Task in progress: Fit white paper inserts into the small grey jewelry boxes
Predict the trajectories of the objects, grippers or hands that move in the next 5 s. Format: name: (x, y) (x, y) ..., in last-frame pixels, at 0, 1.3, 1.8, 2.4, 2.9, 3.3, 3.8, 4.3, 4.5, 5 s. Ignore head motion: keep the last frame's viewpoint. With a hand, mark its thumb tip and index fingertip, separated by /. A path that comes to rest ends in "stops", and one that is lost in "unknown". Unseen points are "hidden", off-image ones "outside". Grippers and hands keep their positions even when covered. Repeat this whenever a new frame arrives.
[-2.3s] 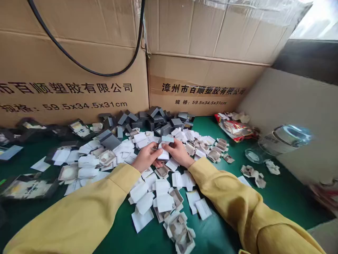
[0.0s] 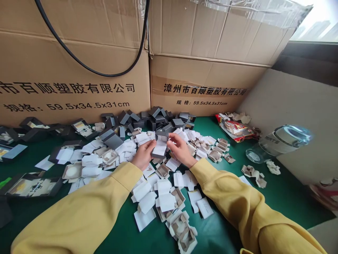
small grey jewelry box: (161, 145) (165, 148) (163, 141) (166, 146) (165, 144) (164, 146) (142, 120) (131, 115) (132, 116) (128, 115)
left hand: (158, 141)/(159, 144) (163, 145)/(162, 147) (160, 146)/(161, 137) (163, 153)/(163, 138) (161, 151)/(159, 137) (161, 153)/(161, 139) (146, 124)/(139, 110) (137, 113)/(131, 101) (131, 116)/(129, 107) (117, 137)/(111, 125)
right hand: (168, 141)/(166, 137) (167, 142)/(169, 139) (163, 143)/(166, 145) (165, 151)/(165, 151) (166, 145)/(166, 143) (165, 149)/(165, 141) (170, 143)/(172, 132) (174, 142)/(172, 134) (174, 142)/(169, 138) (158, 158)/(163, 166)

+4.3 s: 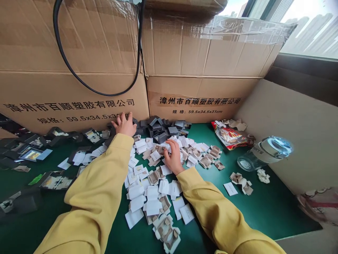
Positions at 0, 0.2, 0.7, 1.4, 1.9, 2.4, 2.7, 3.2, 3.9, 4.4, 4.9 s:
small grey jewelry box: hidden hidden (113, 144) (106, 136) (135, 150) (142, 146) (142, 148) (143, 148) (140, 149) (144, 148) (152, 153)
white paper insert: hidden hidden hidden hidden hidden hidden hidden hidden hidden (175, 144) (163, 150)
left hand: (136, 125)/(132, 114) (131, 128)/(130, 120) (119, 146)/(115, 135) (111, 140)/(106, 131) (130, 149)/(135, 143) (134, 143)/(140, 139) (130, 150)/(142, 140) (145, 158)/(144, 141) (139, 154)/(145, 153) (142, 150)/(144, 154) (149, 153)/(152, 147)
right hand: (167, 150)/(165, 143) (167, 150)/(163, 146) (150, 165)/(156, 172) (162, 164)/(157, 166) (161, 161)/(156, 157) (156, 163)/(149, 156) (165, 158)/(156, 154) (163, 154)/(159, 146) (171, 149)/(171, 148) (170, 144)/(170, 145) (166, 146)/(168, 146)

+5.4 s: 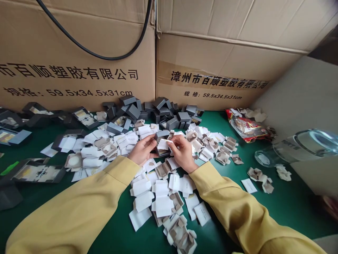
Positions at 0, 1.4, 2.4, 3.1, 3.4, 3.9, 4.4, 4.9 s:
small grey jewelry box: (163, 143) (158, 140) (155, 141) (157, 141) (159, 140) stops
white paper insert: (164, 145) (158, 142) (156, 142) (157, 145) stops
right hand: (170, 142)/(171, 143) (159, 154)/(160, 145) (157, 157)/(158, 146) (155, 157)/(157, 139) (157, 153)/(159, 138) stops

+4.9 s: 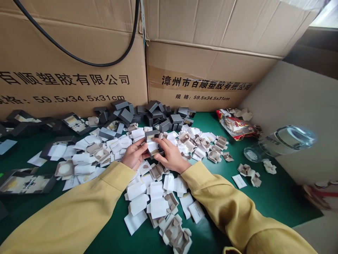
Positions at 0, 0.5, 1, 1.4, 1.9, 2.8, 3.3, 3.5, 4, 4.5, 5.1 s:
small grey jewelry box: (153, 143) (153, 142) (153, 143) (152, 143) (156, 145) (160, 148) (161, 149) (162, 149) (155, 152) (148, 150) (143, 151)
white paper insert: (153, 147) (153, 144) (153, 144) (152, 145) (156, 147) (158, 150) (159, 151) (160, 151) (156, 156) (149, 153) (144, 153)
white paper insert: hidden hidden hidden (184, 134) (165, 137) (160, 142) (161, 143) (161, 143) hidden hidden hidden
white paper insert: hidden hidden hidden hidden hidden hidden hidden hidden hidden (190, 134) (174, 135)
left hand: (150, 144)/(151, 136) (149, 143)/(150, 135) (149, 143)/(151, 136) (148, 143)/(150, 137) (153, 144)/(153, 138) (155, 147)/(155, 141) (156, 148)/(157, 141) (156, 148)/(156, 142) (155, 147)/(156, 147) (149, 141)/(152, 142) (146, 141)/(154, 142)
right hand: (153, 156)/(153, 140) (164, 140)/(158, 135) (187, 145)/(183, 145) (188, 145)/(183, 144) (170, 135)/(165, 135) (164, 140)/(161, 141) (162, 141)/(165, 138) (162, 140)/(164, 140) (159, 149)/(156, 143) (189, 136)/(198, 139) (177, 139)/(177, 140)

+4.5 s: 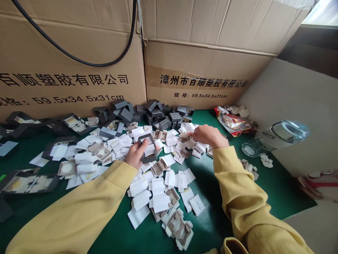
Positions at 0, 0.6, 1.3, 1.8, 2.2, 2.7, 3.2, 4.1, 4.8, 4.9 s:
small grey jewelry box: (148, 147) (143, 149) (143, 151) (141, 151) (140, 149) (145, 155) (150, 157) stops
white paper insert: (149, 150) (144, 150) (144, 153) (142, 153) (141, 151) (145, 157) (149, 159) stops
white paper insert: (189, 131) (173, 132) (159, 140) (159, 141) (158, 141) (160, 143) stops
left hand: (150, 139)/(151, 140) (146, 139)/(154, 140) (145, 140)/(150, 141) (143, 140)/(149, 138) (140, 138)/(145, 137) (149, 144)/(154, 140) (154, 146)/(157, 139) stops
right hand: (188, 133)/(196, 136) (177, 136)/(176, 137) (162, 147)/(161, 147) (162, 144)/(165, 149) (164, 140)/(161, 147) (164, 151)/(160, 143) (161, 149)/(160, 140) stops

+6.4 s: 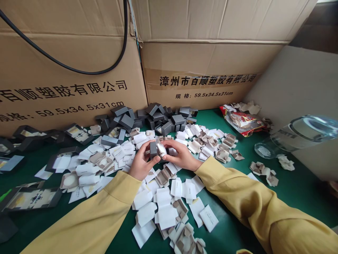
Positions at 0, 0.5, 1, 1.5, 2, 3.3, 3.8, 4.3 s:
white paper insert: (162, 150) (163, 149) (163, 151) (161, 150) (161, 149) (161, 145) stops
right hand: (164, 158)/(161, 144) (163, 159)/(160, 144) (165, 162)/(160, 144) (165, 162)/(163, 152) (166, 162)/(163, 156) (163, 160)/(159, 156) (163, 160)/(161, 158) (162, 160)/(160, 159)

